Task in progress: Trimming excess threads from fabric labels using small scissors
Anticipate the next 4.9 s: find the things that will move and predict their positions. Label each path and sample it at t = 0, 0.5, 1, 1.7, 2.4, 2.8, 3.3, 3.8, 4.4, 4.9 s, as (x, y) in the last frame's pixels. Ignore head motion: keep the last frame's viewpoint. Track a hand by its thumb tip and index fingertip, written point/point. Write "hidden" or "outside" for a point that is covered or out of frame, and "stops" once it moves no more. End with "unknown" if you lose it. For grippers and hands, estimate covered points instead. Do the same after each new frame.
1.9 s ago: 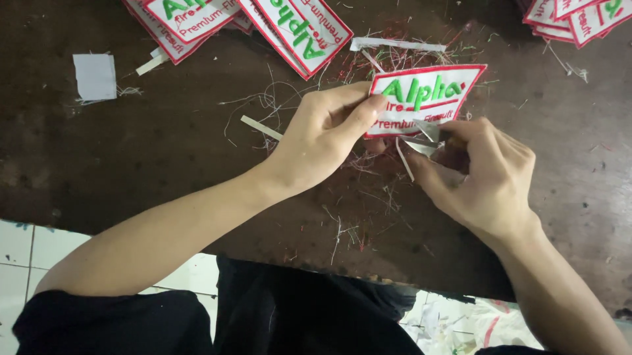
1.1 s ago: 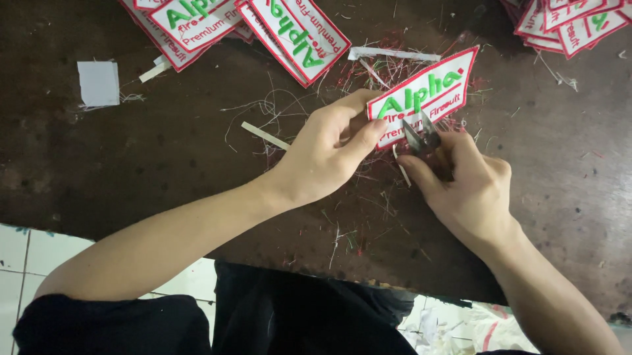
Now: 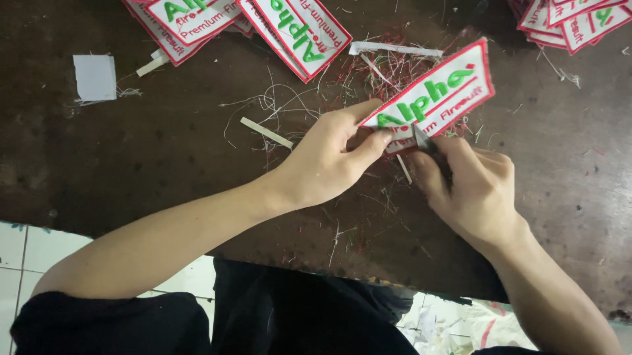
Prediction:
small thread snips: (427, 144) (424, 147) (513, 112) (497, 130) outside (519, 109) (435, 151) (426, 155) (422, 154) (434, 157)
red-edged Alpha fabric label: (433, 100) (429, 105) (419, 115) (422, 128) outside stops
left hand: (391, 132)/(411, 127) (391, 137)/(402, 137) (390, 142)/(407, 137) (380, 118)/(383, 146) (383, 117)/(406, 128) (392, 152)/(406, 149) (384, 130)/(399, 126) (383, 124)/(396, 123) (384, 134)/(394, 134) (384, 135)/(399, 126)
right hand: (421, 154)/(432, 154) (413, 156)/(436, 162) (500, 127)/(485, 120) (460, 122)/(467, 138) (595, 45)/(577, 47) (495, 99)/(491, 85) (421, 147)/(421, 133) (411, 155)/(413, 139) (411, 152)/(410, 139) (415, 146)/(407, 138)

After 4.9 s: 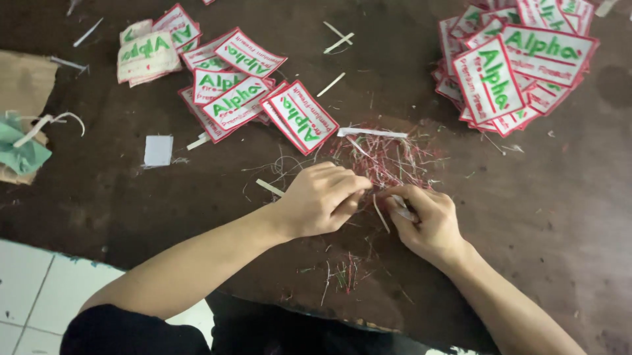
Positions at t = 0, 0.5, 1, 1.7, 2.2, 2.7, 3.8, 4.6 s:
small thread snips: (405, 209) (414, 208) (418, 202) (351, 202) (297, 202) (393, 203) (408, 183) (408, 181)
red-edged Alpha fabric label: (301, 117) (299, 105) (302, 112) (292, 114) (251, 170) (321, 170) (367, 165) (362, 178)
pile of red and white thread scraps: (387, 163) (387, 163) (387, 163) (374, 180) (360, 189) (399, 185) (377, 144) (377, 144)
left hand: (362, 191)/(374, 185) (303, 139)/(331, 114) (321, 99)/(323, 97) (273, 106)/(267, 87) (224, 176)/(207, 155) (290, 165)/(292, 149) (346, 167)/(368, 180) (346, 173)/(371, 178)
right hand: (390, 201)/(382, 195) (403, 199)/(395, 196) (406, 189)/(397, 189) (338, 299)/(326, 309) (278, 199)/(271, 207) (373, 216)/(351, 209) (401, 192)/(415, 170) (399, 186)/(419, 174)

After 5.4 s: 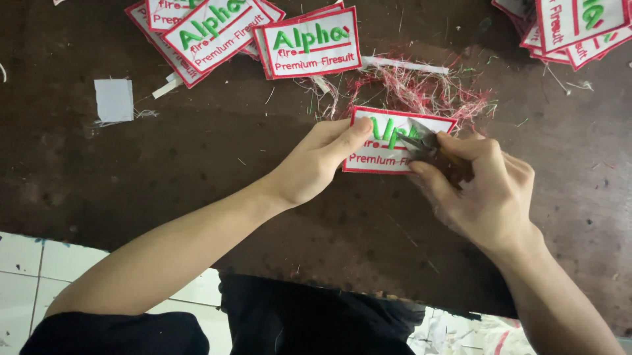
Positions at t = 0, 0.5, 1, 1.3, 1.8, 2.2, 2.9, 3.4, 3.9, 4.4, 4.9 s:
small thread snips: (433, 147) (426, 144) (421, 146) (424, 145) (423, 151) (420, 156) (418, 154) (429, 149) (424, 148) stops
red-edged Alpha fabric label: (397, 141) (394, 135) (393, 139) (391, 140) (387, 149) (383, 162) (395, 167) (420, 130) (423, 123) (427, 122) (428, 118)
left hand: (369, 120)/(346, 154) (371, 120)/(384, 128) (374, 124)/(390, 133) (374, 123)/(383, 137) (375, 129)/(360, 152) (370, 160)/(377, 159) (393, 167)/(391, 159) (375, 132)/(395, 133) (372, 135)/(403, 122) (383, 155)/(409, 143) (379, 150)/(392, 133)
right hand: (415, 165)/(449, 141) (408, 164)/(440, 139) (410, 163)/(439, 144) (415, 159)/(441, 141) (410, 166)/(437, 142) (412, 165)/(432, 148) (411, 163)/(437, 153) (415, 164)/(452, 135) (403, 161)/(437, 137) (405, 165)/(447, 143) (415, 164)/(448, 144)

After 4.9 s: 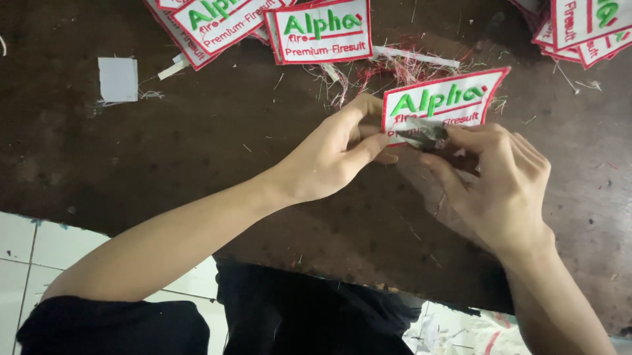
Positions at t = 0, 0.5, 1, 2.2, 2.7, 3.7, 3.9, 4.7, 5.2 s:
small thread snips: (433, 136) (425, 144) (431, 145) (424, 144) (421, 145) (442, 138) (443, 136) (443, 137) (441, 146)
red-edged Alpha fabric label: (439, 106) (444, 118) (445, 117) (443, 124) (444, 126) (430, 121) (429, 120) stops
left hand: (389, 138)/(402, 121) (392, 144)/(409, 131) (385, 129)/(399, 119) (390, 151)/(407, 136) (389, 150)/(409, 120) (384, 131)/(385, 117) (385, 134)/(405, 115) (393, 133)/(411, 115) (392, 136)/(408, 117)
right hand: (422, 155)/(457, 135) (414, 161)/(446, 144) (425, 157)/(457, 149) (416, 156)/(448, 148) (414, 158)/(438, 153) (427, 151)/(469, 128) (424, 148)/(460, 133) (435, 151)/(457, 145) (418, 155)/(454, 146)

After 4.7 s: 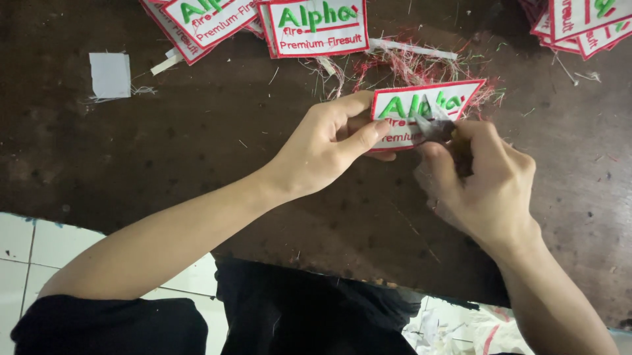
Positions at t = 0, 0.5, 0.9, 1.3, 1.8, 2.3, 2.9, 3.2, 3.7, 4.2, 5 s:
small thread snips: (441, 131) (440, 140) (433, 136) (456, 131) (439, 140) (445, 143) (441, 141) (442, 142) (443, 142) (444, 141) (405, 175)
red-edged Alpha fabric label: (423, 115) (423, 110) (419, 115) (425, 112) (423, 115) (424, 113) (420, 113) (423, 115) (423, 115) (425, 118) (413, 140)
left hand: (390, 126)/(409, 109) (389, 130)/(405, 110) (395, 137)/(419, 124) (393, 134)/(418, 122) (388, 134)/(414, 113) (385, 129)/(411, 114) (387, 124)/(408, 117) (387, 124)/(408, 117) (388, 126)/(413, 121) (391, 130)/(418, 118) (400, 174)/(405, 149)
right hand: (433, 145)/(456, 139) (417, 150)/(453, 140) (435, 150)/(440, 143) (457, 142)/(455, 146) (419, 151)/(447, 140) (426, 150)/(454, 147) (418, 146)/(451, 142) (417, 148)/(453, 144) (417, 146)/(453, 150) (430, 149)/(451, 150) (430, 176)/(425, 146)

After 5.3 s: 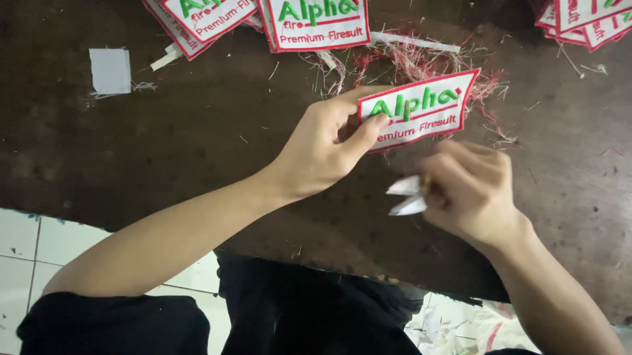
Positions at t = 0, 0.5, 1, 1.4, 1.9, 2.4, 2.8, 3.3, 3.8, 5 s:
small thread snips: (418, 193) (423, 186) (428, 154) (388, 215) (494, 118) (477, 127) (458, 122) (449, 124) (449, 133) (437, 135)
red-edged Alpha fabric label: (416, 111) (420, 110) (426, 122) (417, 117) (399, 112) (388, 113) (373, 92) (371, 91) (374, 101) (371, 89)
left hand: (387, 119)/(406, 107) (390, 117)/(419, 106) (400, 145)/(421, 111) (392, 121)/(410, 105) (398, 141)/(416, 123) (394, 129)/(410, 123) (375, 102)/(398, 102) (386, 117)/(400, 106) (388, 121)/(402, 112) (384, 112)/(392, 92)
right hand: (425, 170)/(417, 171) (432, 159)/(420, 143) (430, 145)/(439, 122) (390, 192)/(402, 189) (443, 122)/(447, 153) (437, 132)/(433, 153) (440, 124)/(470, 116) (422, 138)/(456, 120) (428, 141)/(446, 134) (415, 148)/(448, 138)

